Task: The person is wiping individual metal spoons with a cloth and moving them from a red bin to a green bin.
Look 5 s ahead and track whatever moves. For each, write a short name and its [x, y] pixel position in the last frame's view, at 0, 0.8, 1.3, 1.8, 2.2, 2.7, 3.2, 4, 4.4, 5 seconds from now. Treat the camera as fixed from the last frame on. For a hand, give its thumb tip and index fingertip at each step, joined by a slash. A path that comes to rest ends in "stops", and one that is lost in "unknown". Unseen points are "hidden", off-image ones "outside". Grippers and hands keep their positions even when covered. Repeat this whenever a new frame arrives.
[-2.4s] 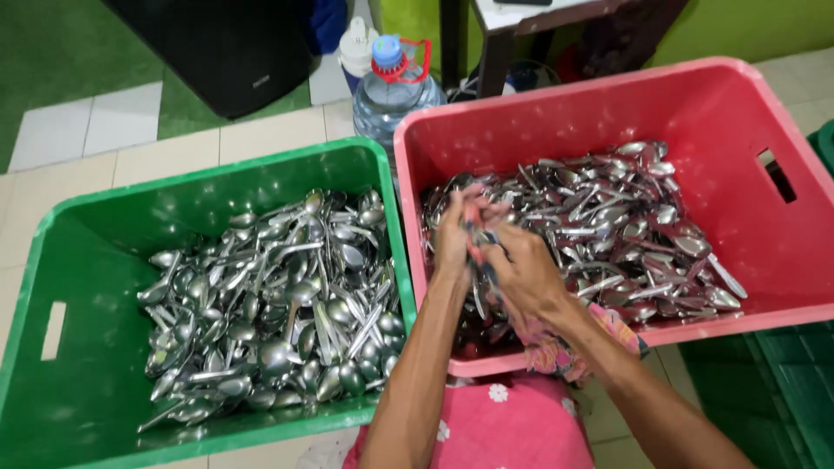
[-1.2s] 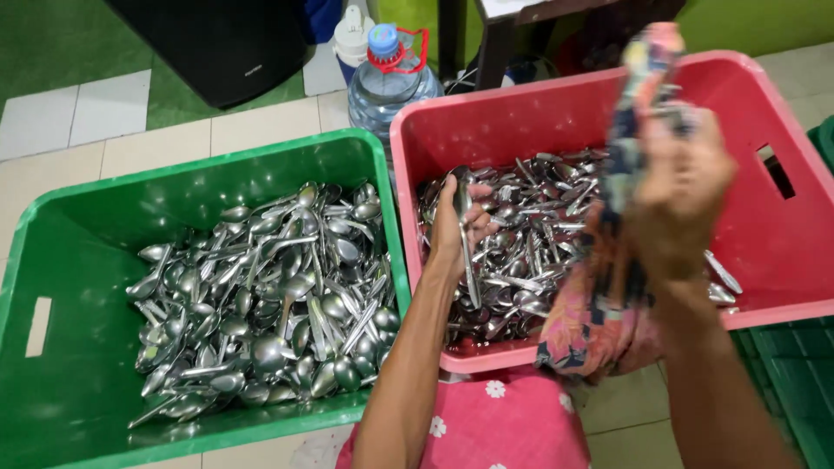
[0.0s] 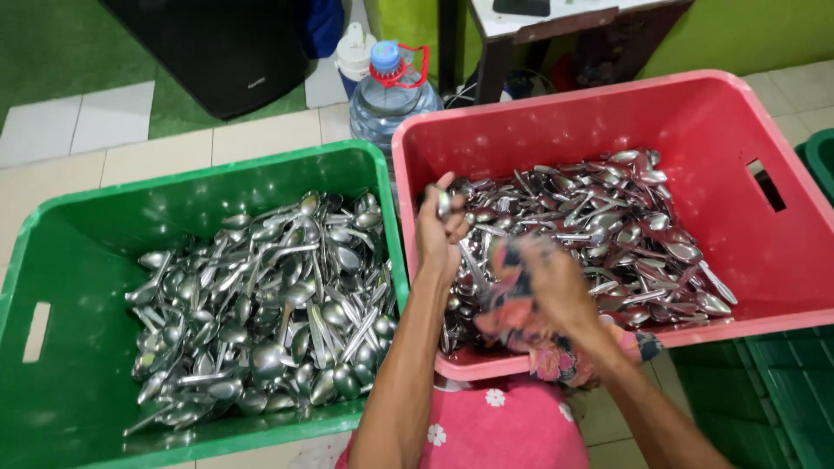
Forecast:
floral cloth: [534, 319] [550, 326] [547, 315] [559, 321] [574, 275] [557, 309] [544, 285] [545, 324] [541, 324] [593, 282]
metal spoon: [460, 238] [473, 220] [489, 237] [467, 224] [518, 220] [502, 215] [524, 180] [452, 174] [450, 172] [306, 187]
left hand: [429, 185]/[449, 173] [465, 191]/[467, 189] [456, 184]/[477, 175] [442, 184]/[450, 174] [498, 227]/[495, 216] [489, 210]/[503, 211] [490, 209]/[508, 196] [457, 187]/[483, 173] [448, 181]/[481, 182] [310, 203]/[312, 191]
right hand: [520, 245]/[514, 258] [484, 255]/[494, 255] [500, 218]/[493, 215] [500, 298]/[495, 255] [572, 179]/[584, 196] [518, 207]/[511, 177] [551, 191]/[548, 193] [472, 257]/[469, 221] [501, 222]/[500, 227] [643, 173]/[637, 187]

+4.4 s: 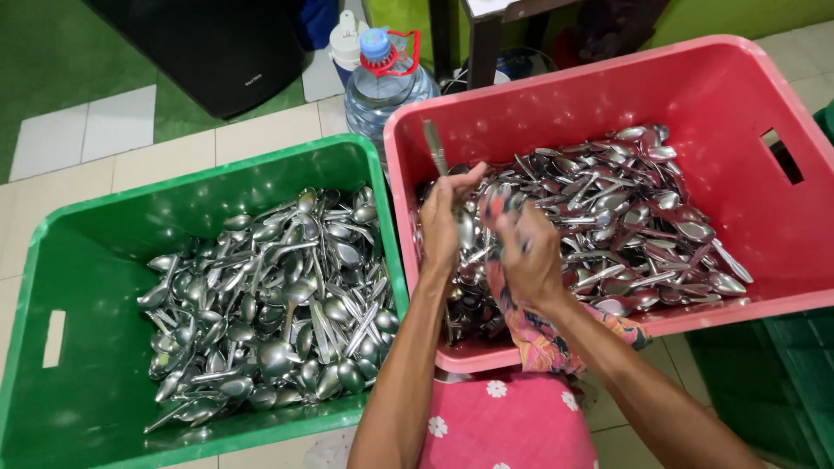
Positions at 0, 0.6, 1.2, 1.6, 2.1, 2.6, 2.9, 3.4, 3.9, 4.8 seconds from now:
floral cloth: [541, 319] [600, 272] [615, 266] [600, 275] [592, 280] [591, 286] [567, 290] [559, 315] [578, 292] [567, 316]
metal spoon: [443, 167] [298, 190] hidden hidden hidden hidden hidden hidden hidden hidden
metal spoon: hidden hidden hidden hidden hidden [483, 208] [480, 199] [485, 220] [499, 205] [502, 231]
left hand: [442, 177]/[476, 176] [304, 206]/[305, 195] [477, 236]/[485, 235] [483, 263]/[477, 262] [483, 260]/[479, 265] [485, 235]/[485, 235] [484, 228]/[491, 221] [482, 236]/[495, 238] [487, 234]/[501, 233] [490, 248]/[498, 246]
right hand: [496, 216]/[496, 221] [648, 156]/[642, 171] [633, 177]/[648, 152] [623, 183]/[629, 163] [604, 205]/[610, 181] [589, 204]/[599, 175] [537, 204]/[529, 185] [510, 247]/[486, 210] [586, 204]/[588, 181] [519, 219]/[506, 200]

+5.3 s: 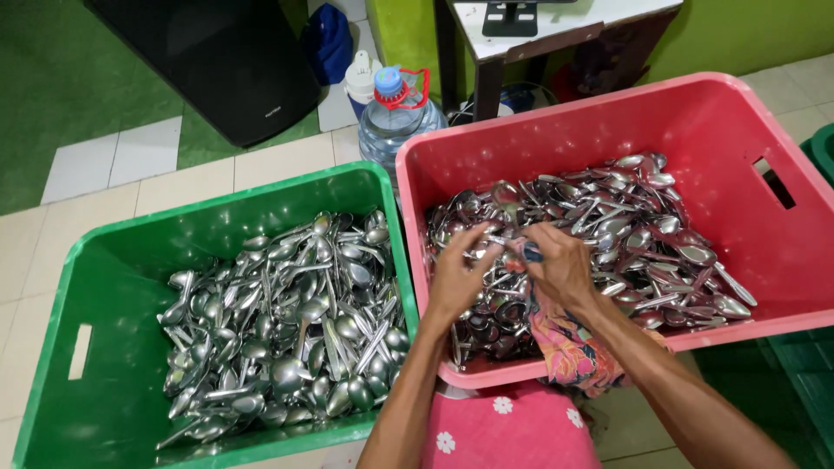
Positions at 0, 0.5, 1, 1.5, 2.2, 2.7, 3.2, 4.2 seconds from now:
floral cloth: [573, 339] [564, 342] [582, 340] [565, 339] [560, 328] [562, 319] [561, 324] [557, 330]
metal spoon: [499, 241] [574, 174] [602, 174] [521, 202] [513, 227] [514, 236] [519, 234] [512, 234]
left hand: [500, 246]/[490, 227] [530, 224]/[558, 239] [580, 320]/[573, 307] [529, 223]/[532, 218] [509, 236]/[518, 247] [496, 241]/[512, 245] [513, 246]/[524, 260] [506, 247]/[516, 256]
right hand: [515, 249]/[521, 238] [539, 201]/[545, 218] [563, 200]/[567, 218] [508, 237]/[520, 244] [521, 227]/[521, 218] [547, 216]/[550, 197] [536, 212]/[537, 207] [524, 231]/[528, 223]

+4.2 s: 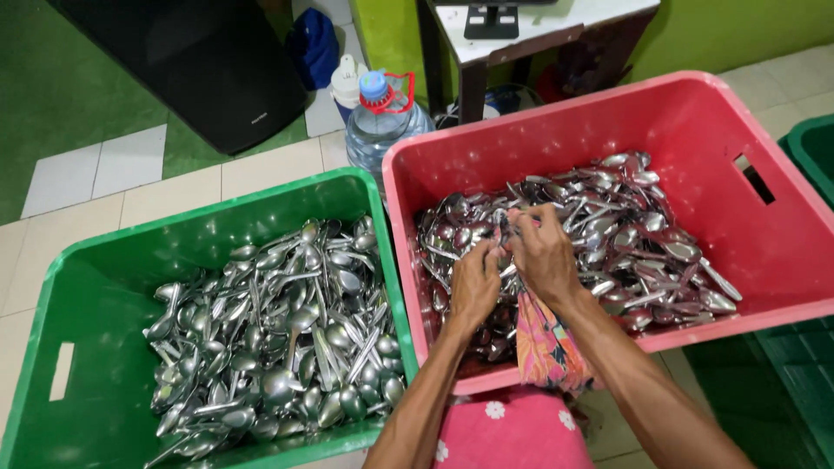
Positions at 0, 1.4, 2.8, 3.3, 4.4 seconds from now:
floral cloth: [547, 332] [545, 313] [614, 280] [576, 278] [547, 318]
metal spoon: [499, 237] [448, 240] hidden [513, 304] hidden
left hand: [494, 250]/[504, 259] [427, 221]/[441, 210] [481, 225]/[498, 226] [504, 221]/[543, 234] [485, 227]/[489, 210]
right hand: [511, 232]/[515, 225] [533, 213]/[520, 235] [656, 209]/[631, 195] [599, 205]/[575, 192] [489, 294]/[475, 268]

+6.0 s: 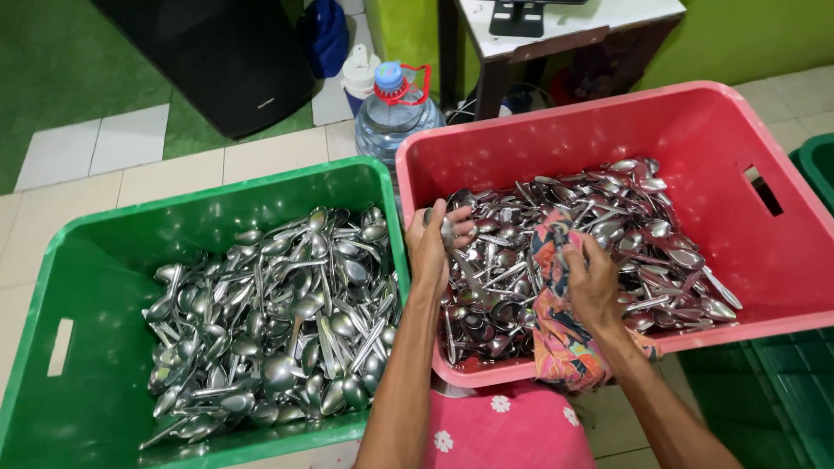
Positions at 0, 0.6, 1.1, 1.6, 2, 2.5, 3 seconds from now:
floral cloth: [567, 313] [578, 316] [568, 323] [577, 322] [553, 342] [563, 324] [562, 348]
metal spoon: [455, 250] hidden hidden [461, 230] [471, 233] [474, 236] [479, 239]
left hand: [438, 198]/[440, 211] [472, 221]/[488, 212] [487, 235]/[491, 236] [441, 207]/[450, 186] [447, 205]/[448, 196] [480, 242]/[499, 236] [462, 200]/[475, 197]
right hand: [560, 255]/[557, 247] [506, 243]/[497, 214] [496, 239]/[491, 222] [492, 262]/[488, 245] [484, 279]/[497, 288] [497, 250]/[492, 225] [493, 279]/[493, 293]

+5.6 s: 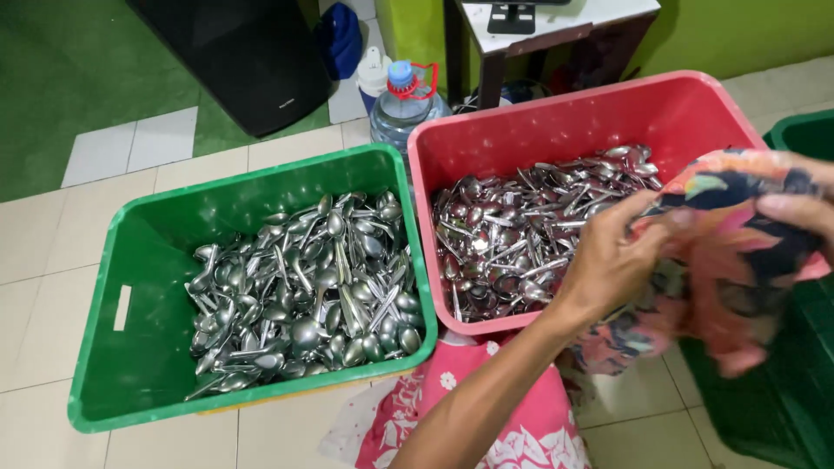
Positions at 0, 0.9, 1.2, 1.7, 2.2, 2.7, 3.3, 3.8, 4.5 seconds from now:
floral cloth: [704, 254] [638, 224] [622, 244] [604, 246] [588, 262] [588, 262] [582, 268] [561, 283] [567, 277]
left hand: [671, 225]/[687, 207] [479, 204]/[484, 198] [464, 210]/[472, 202] [463, 230]/[467, 230] [487, 236]/[479, 230] [482, 227]/[477, 228] [483, 208]/[490, 213] [488, 218]/[496, 223] [491, 214]/[504, 223]
right hand: [764, 218]/[736, 197] [709, 144]/[693, 132] [681, 166]/[675, 154] [611, 158]/[624, 152] [598, 170]/[611, 166] [589, 171]/[608, 163] [548, 181]/[555, 155] [507, 201]/[491, 185] [540, 184]/[533, 174]

